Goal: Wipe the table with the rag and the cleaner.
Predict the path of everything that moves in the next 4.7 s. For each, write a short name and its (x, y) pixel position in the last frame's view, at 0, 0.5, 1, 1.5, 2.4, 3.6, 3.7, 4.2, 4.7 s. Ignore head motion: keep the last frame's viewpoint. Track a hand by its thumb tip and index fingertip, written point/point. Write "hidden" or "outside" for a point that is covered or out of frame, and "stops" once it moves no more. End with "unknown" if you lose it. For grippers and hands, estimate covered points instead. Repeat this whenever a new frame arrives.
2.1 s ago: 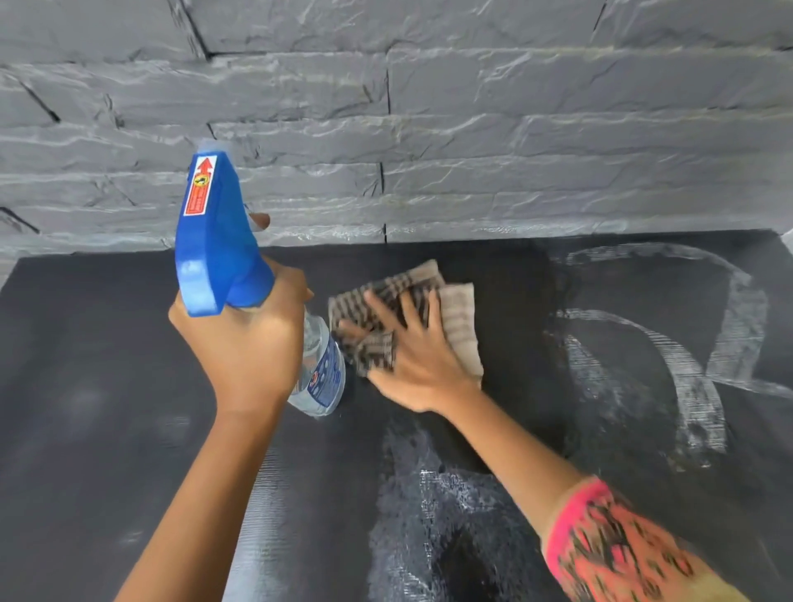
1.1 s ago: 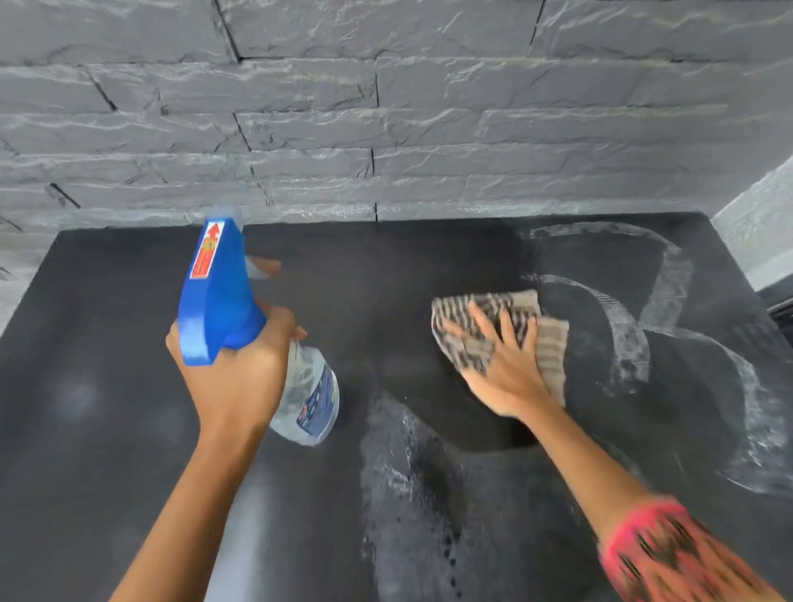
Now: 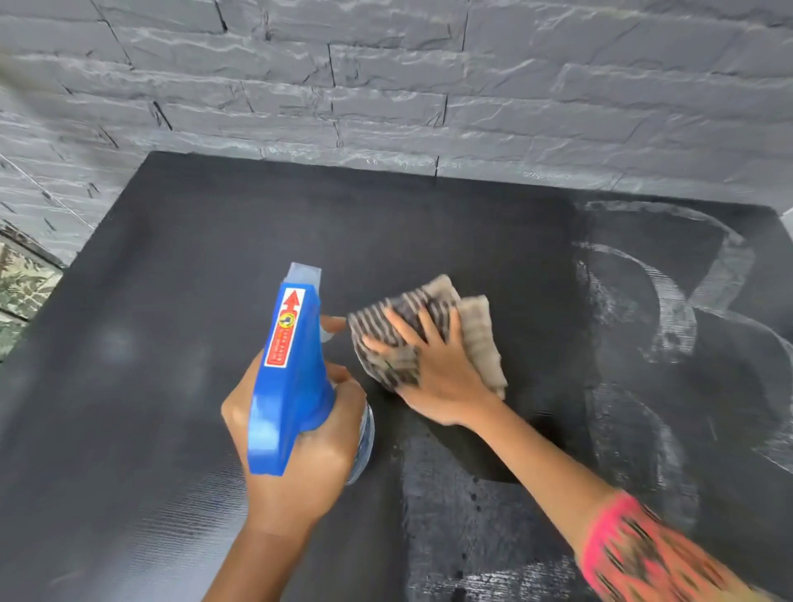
spray bottle with blue trigger head: hidden (316, 397) (325, 406) outside outside outside outside outside outside
checkered rag: (428, 341) (472, 310) (533, 389) (585, 572) outside outside outside outside outside
right hand: (401, 379)/(377, 335) (420, 327)/(412, 285) (463, 395)/(463, 347) (526, 585)/(511, 522) outside/(387, 600) outside outside outside outside

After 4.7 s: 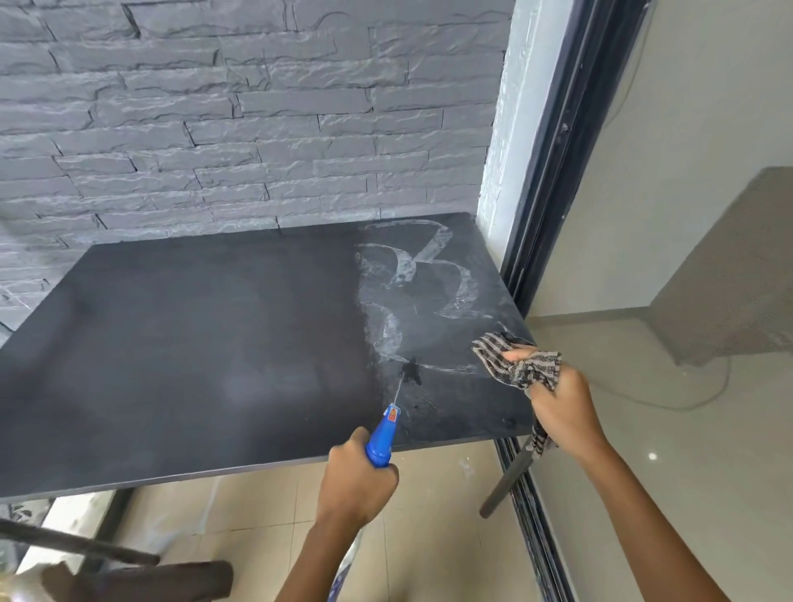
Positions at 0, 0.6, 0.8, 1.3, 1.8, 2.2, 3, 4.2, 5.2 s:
spray bottle with blue trigger head: (367, 484) (350, 366) (343, 328) (334, 275) (321, 209) (319, 197) (314, 196) (315, 197) (295, 260)
checkered rag: (520, 371) (479, 286) (463, 254) (443, 230) (386, 250) (381, 231) (384, 232) (410, 235) (414, 331)
left hand: (379, 468)/(372, 462) (362, 342)/(356, 339) (355, 306)/(350, 301) (347, 252)/(342, 252) (328, 197)/(325, 186) (325, 186)/(323, 185) (323, 184)/(321, 192) (323, 189)/(320, 188) (304, 250)/(297, 240)
right hand: (531, 381)/(505, 356) (482, 294)/(458, 271) (469, 266)/(446, 243) (446, 241)/(425, 221) (379, 259)/(368, 241) (357, 237)/(356, 223) (360, 240)/(358, 224) (384, 240)/(384, 225) (390, 361)/(374, 337)

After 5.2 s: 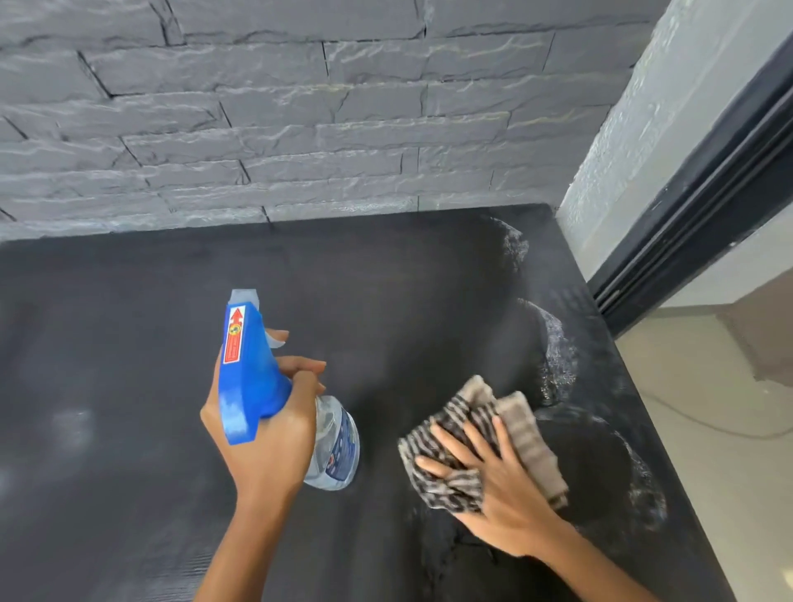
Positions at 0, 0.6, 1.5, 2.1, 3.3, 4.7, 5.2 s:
spray bottle with blue trigger head: (280, 397) (265, 457) outside outside outside outside (557, 472)
checkered rag: (481, 449) (459, 480) (575, 583) outside outside outside outside
left hand: (297, 371)/(284, 347) (285, 433)/(286, 414) outside/(265, 594) outside outside outside (593, 410)/(589, 403)
right hand: (442, 500)/(416, 455) (417, 543)/(391, 493) (506, 591)/(492, 530) outside/(488, 558) outside outside outside

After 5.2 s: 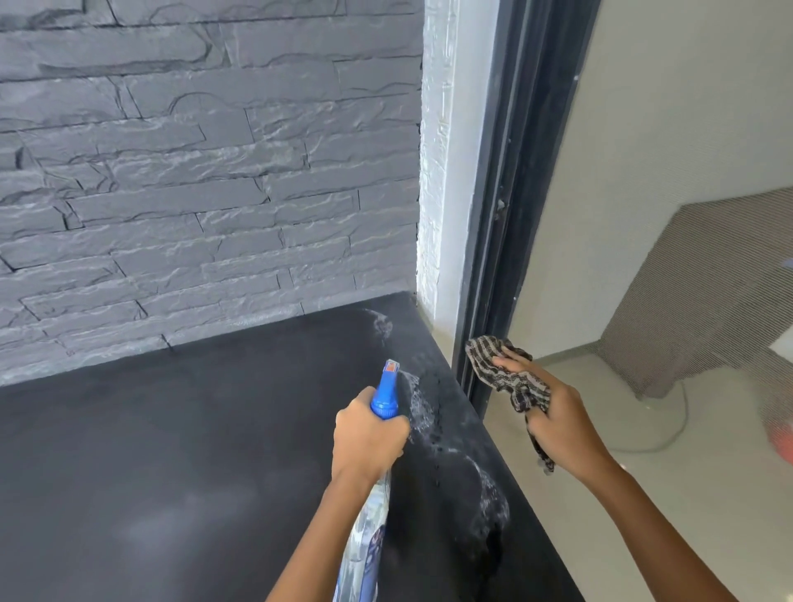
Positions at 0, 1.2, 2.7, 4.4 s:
spray bottle with blue trigger head: (372, 478) (314, 296) (311, 301) (323, 448)
checkered rag: (512, 381) (393, 319) (397, 300) (488, 521)
left hand: (391, 425)/(385, 420) (318, 285)/(317, 275) (319, 290)/(315, 298) (331, 432)/(320, 412)
right hand: (529, 407)/(494, 358) (366, 332)/(361, 312) (388, 310)/(393, 294) (463, 574)/(438, 525)

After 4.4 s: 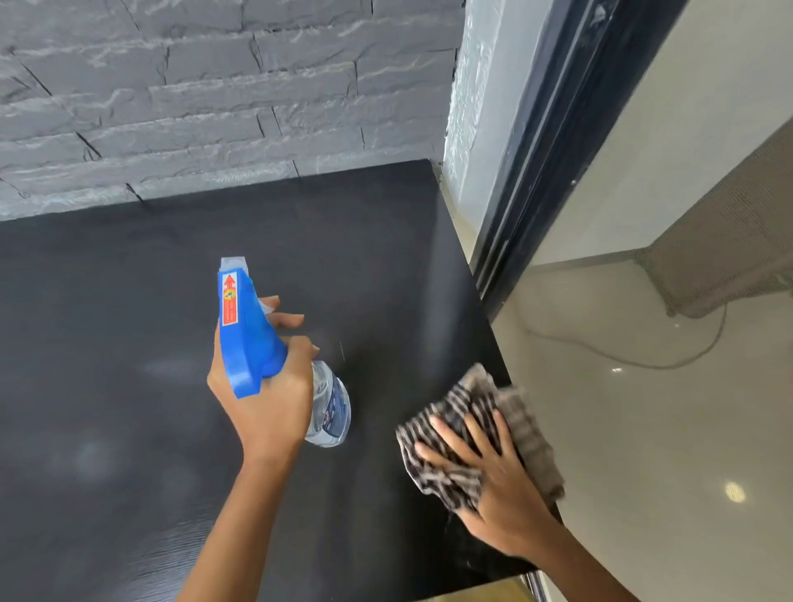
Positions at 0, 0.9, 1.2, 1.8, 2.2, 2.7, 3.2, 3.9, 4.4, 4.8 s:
spray bottle with blue trigger head: (278, 360) (243, 460) (199, 542) (200, 539) outside outside outside outside hidden outside
checkered rag: (478, 444) (505, 441) (406, 541) (500, 486) (447, 478) (384, 567) (387, 580) outside outside outside
left hand: (290, 342)/(279, 313) (253, 445)/(237, 412) (212, 517)/(191, 494) (214, 515)/(185, 496) outside/(158, 539) outside/(92, 591) outside unknown
right hand: (440, 488)/(421, 440) (480, 469)/(476, 427) (354, 581)/(340, 526) (463, 503)/(453, 453) (396, 484)/(402, 430) outside/(334, 567) outside/(332, 552) outside outside outside

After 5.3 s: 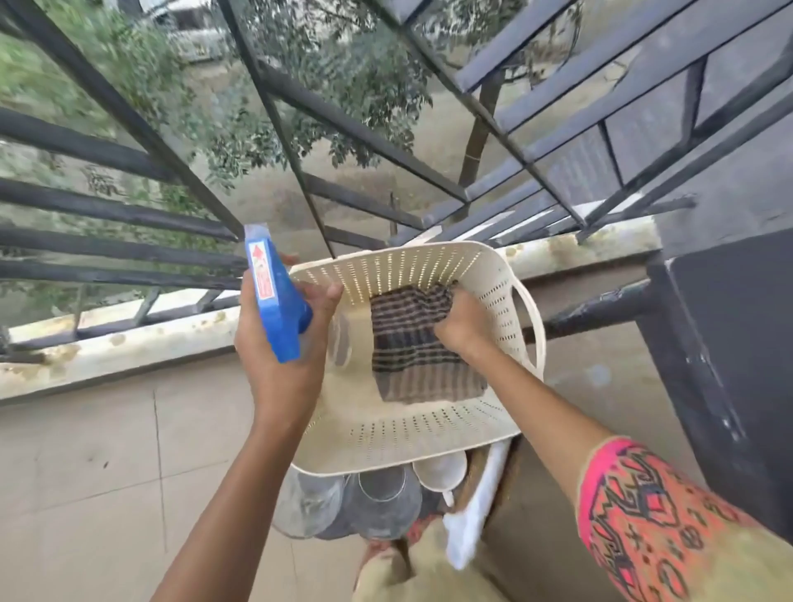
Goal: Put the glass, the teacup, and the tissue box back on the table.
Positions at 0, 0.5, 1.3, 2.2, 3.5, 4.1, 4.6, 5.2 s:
clear drinking glass: (305, 501) (305, 501) (313, 480) hidden hidden hidden outside outside
left hand: (331, 281)/(305, 276) (345, 376)/(252, 314) (334, 523)/(292, 438) unknown
right hand: (445, 324)/(447, 301) (444, 350)/(457, 310) (358, 526)/(419, 455) unknown

